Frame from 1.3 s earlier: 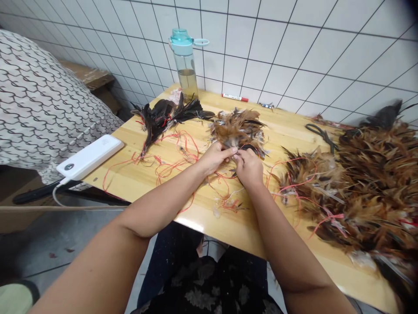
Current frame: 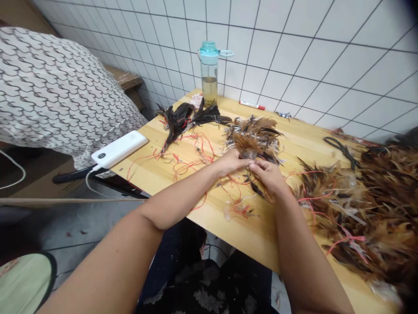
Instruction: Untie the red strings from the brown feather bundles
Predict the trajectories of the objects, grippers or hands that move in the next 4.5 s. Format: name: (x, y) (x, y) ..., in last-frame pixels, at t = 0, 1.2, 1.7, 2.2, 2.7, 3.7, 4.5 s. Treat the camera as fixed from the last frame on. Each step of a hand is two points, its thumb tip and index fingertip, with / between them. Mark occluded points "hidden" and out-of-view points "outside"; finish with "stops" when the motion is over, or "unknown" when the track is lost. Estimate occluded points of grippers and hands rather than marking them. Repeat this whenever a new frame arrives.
brown feather bundle: (248, 147) (249, 144) (250, 147) (251, 150) (251, 149) (260, 141) (260, 141)
left hand: (258, 164)/(252, 161) (257, 160)/(252, 161) (258, 162)/(256, 154) (259, 165)/(257, 154) (260, 163)/(255, 161) (215, 123)/(219, 120) (215, 123)/(217, 123)
right hand: (249, 165)/(249, 167) (252, 161)/(250, 163) (249, 164)/(248, 163) (250, 166)/(249, 169) (251, 164)/(249, 169) (259, 160)/(256, 167) (259, 159)/(257, 167)

